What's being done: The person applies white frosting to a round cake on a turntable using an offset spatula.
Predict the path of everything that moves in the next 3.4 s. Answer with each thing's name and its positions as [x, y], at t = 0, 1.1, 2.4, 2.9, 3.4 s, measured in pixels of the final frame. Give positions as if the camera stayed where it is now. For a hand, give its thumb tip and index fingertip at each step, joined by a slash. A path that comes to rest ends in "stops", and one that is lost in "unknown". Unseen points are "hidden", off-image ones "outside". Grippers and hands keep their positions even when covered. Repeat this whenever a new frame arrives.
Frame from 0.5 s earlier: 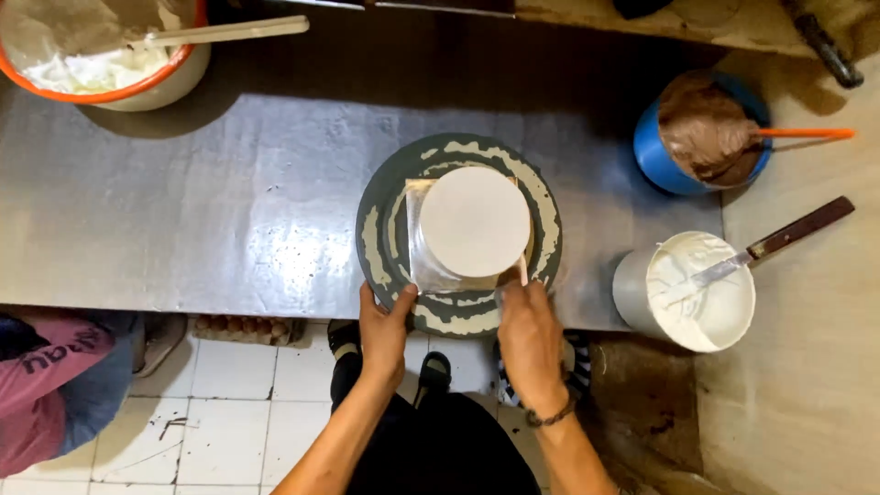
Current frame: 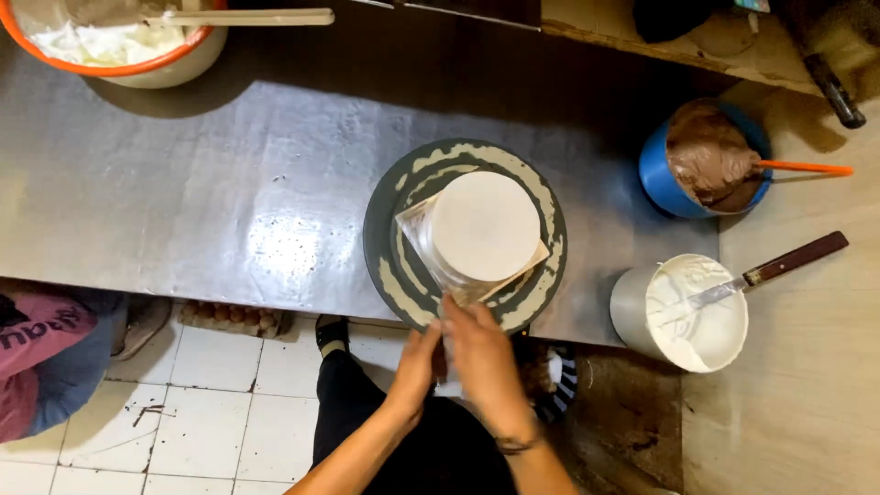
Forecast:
grey wiping cloth: [455, 302] [467, 293] [481, 299] [489, 307] [411, 388]
left hand: [434, 325]/[444, 334] [440, 321]/[439, 319] [424, 295]/[423, 292] [407, 298]/[410, 291] [382, 354]/[419, 348]
right hand: [456, 334]/[442, 295] [472, 325]/[474, 284] [474, 319]/[484, 285] [487, 321]/[498, 289] [421, 358]/[421, 326]

